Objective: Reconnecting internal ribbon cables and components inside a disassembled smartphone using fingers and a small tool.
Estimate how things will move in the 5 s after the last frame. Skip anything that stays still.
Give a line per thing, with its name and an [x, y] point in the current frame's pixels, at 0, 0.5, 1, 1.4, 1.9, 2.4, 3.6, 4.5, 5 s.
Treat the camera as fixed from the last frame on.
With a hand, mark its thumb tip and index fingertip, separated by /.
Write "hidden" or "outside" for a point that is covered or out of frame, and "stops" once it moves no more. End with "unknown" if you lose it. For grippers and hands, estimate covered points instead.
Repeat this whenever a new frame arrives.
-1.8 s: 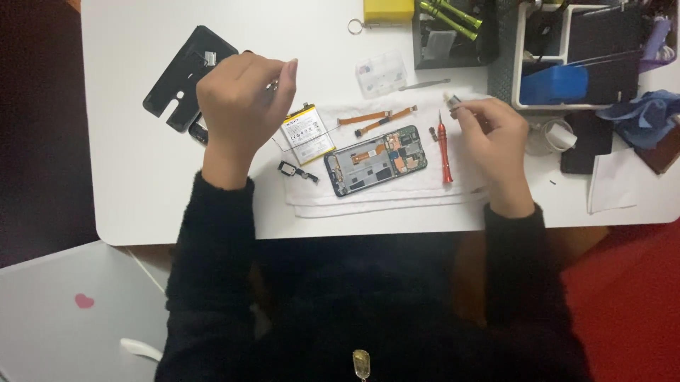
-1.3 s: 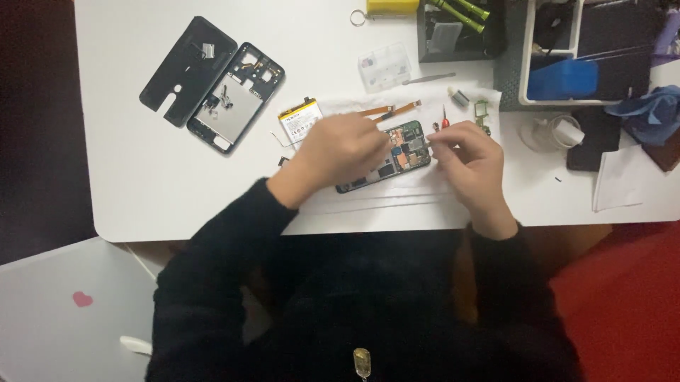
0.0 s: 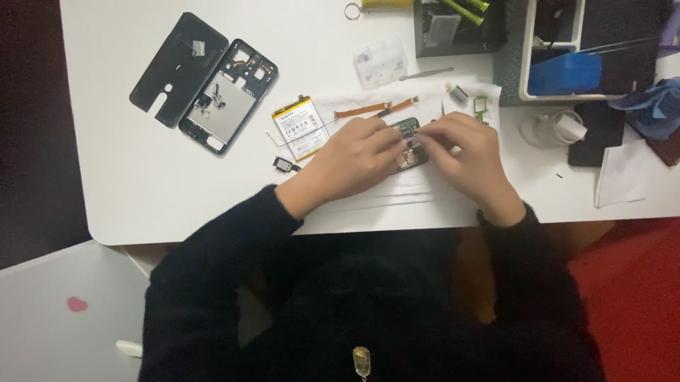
small oblong camera module: [435, 127] [435, 127] [435, 127] [435, 127] [435, 127] [435, 127] [412, 146] stops
small square camera module: [413, 139] [408, 150] [408, 153] [407, 153] [405, 154] [403, 148] stops
left hand: [402, 158]/[399, 151] [398, 167]/[392, 152] [399, 166]/[394, 149] [398, 165]/[398, 149] [397, 163]/[399, 150] [392, 153]/[396, 146] [392, 163]/[400, 154] [401, 182]/[415, 156] [403, 168]/[402, 163]
right hand: [422, 136]/[417, 129] [414, 161]/[415, 160] [415, 166]/[417, 158] [411, 170]/[412, 161] [413, 173]/[416, 169] [483, 97]/[471, 89] [419, 146]/[412, 141] [417, 144]/[411, 142] [421, 126]/[417, 126]

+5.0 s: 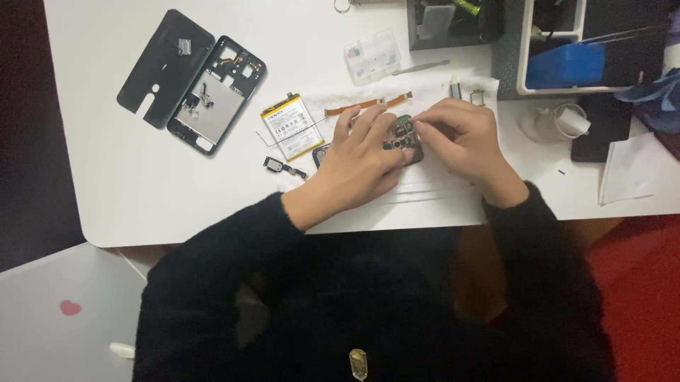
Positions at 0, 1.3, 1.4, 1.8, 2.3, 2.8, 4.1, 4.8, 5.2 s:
orange ribbon cable with black patch: [389, 103] [389, 103] [389, 103] [389, 103] [389, 103] [389, 103] [385, 106] [380, 117] [376, 127]
left hand: [399, 165]/[397, 160] [401, 164]/[408, 148] [401, 161]/[406, 151] [403, 160]/[405, 153] [400, 162]/[404, 154] [398, 152]/[400, 147] [351, 128]/[355, 119] [350, 125]/[355, 118] [337, 133]/[349, 120]
right hand: [416, 121]/[412, 122] [429, 111]/[424, 111] [429, 111]/[424, 113] [425, 122]/[424, 121] [435, 154]/[427, 147] [420, 168]/[414, 159] [419, 110]/[409, 96] [407, 104]/[402, 100] [407, 115]/[404, 107]

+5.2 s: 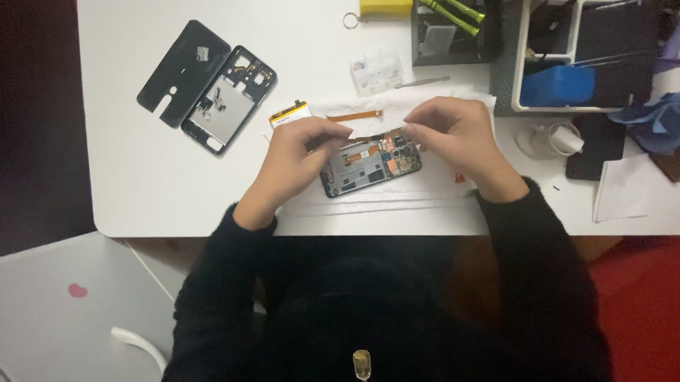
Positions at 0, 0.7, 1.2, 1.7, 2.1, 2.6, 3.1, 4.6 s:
orange ribbon cable with black patch: [374, 137] [345, 169] [344, 167] [345, 168] [349, 165] [351, 166] [358, 167] [363, 168]
left hand: [339, 141]/[350, 129] [320, 178]/[323, 166] [318, 177]/[320, 167] [319, 182]/[322, 173] [322, 186]/[323, 177] [324, 182]/[324, 183] [354, 184]/[356, 176] [380, 185]/[380, 160]
right hand: [406, 127]/[404, 120] [376, 160]/[374, 152] [370, 163]/[365, 156] [373, 156]/[373, 146] [397, 139]/[396, 135] [392, 157]/[388, 146] [392, 161]/[388, 149] [394, 163]/[390, 151]

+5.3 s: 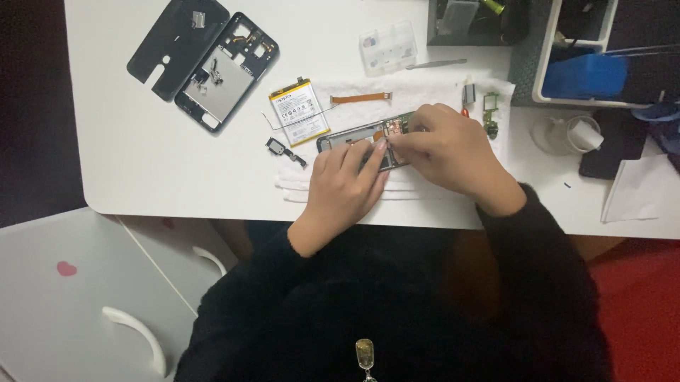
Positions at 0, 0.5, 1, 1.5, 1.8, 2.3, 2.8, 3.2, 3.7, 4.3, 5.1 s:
left hand: [385, 173]/[385, 144] [385, 175]/[386, 145] [387, 175]/[386, 145] [386, 176]/[383, 147] [379, 174]/[380, 145] [384, 175]/[387, 149] [387, 177]/[389, 147] [384, 170]/[387, 153] [397, 157]/[391, 150] [390, 163]/[391, 148] [319, 152]/[317, 140]
right hand: [402, 149]/[395, 145] [403, 147]/[405, 147] [402, 148]/[398, 141] [393, 162]/[401, 159] [394, 156]/[398, 152] [404, 159]/[395, 145] [407, 155]/[398, 142] [405, 151]/[403, 145] [406, 153]/[400, 143] [409, 154]/[401, 144] [403, 158]/[392, 146]

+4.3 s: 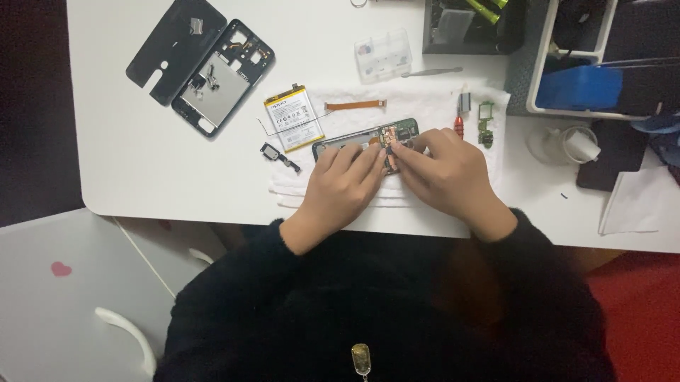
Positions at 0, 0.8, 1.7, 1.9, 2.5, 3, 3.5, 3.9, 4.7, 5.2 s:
plain orange ribbon cable: [355, 105] [355, 105] [355, 105] [355, 105] [356, 138] [356, 165] [374, 161] [374, 163] [375, 165] hidden
left hand: [384, 169]/[385, 154] [313, 158]/[311, 145] [312, 155]/[302, 149] [320, 123]/[320, 109] [338, 132]/[336, 127] [343, 172]/[341, 167] [375, 175]/[380, 157] [381, 185]/[382, 161] [382, 188]/[382, 167] [385, 193]/[384, 174]
right hand: [403, 160]/[395, 150] [397, 164]/[386, 152] [418, 153]/[410, 136] [442, 132]/[436, 116] [434, 141]/[430, 127] [415, 147]/[406, 136] [411, 152]/[398, 146] [412, 159]/[398, 154] [400, 169]/[393, 165] [401, 169]/[396, 164]

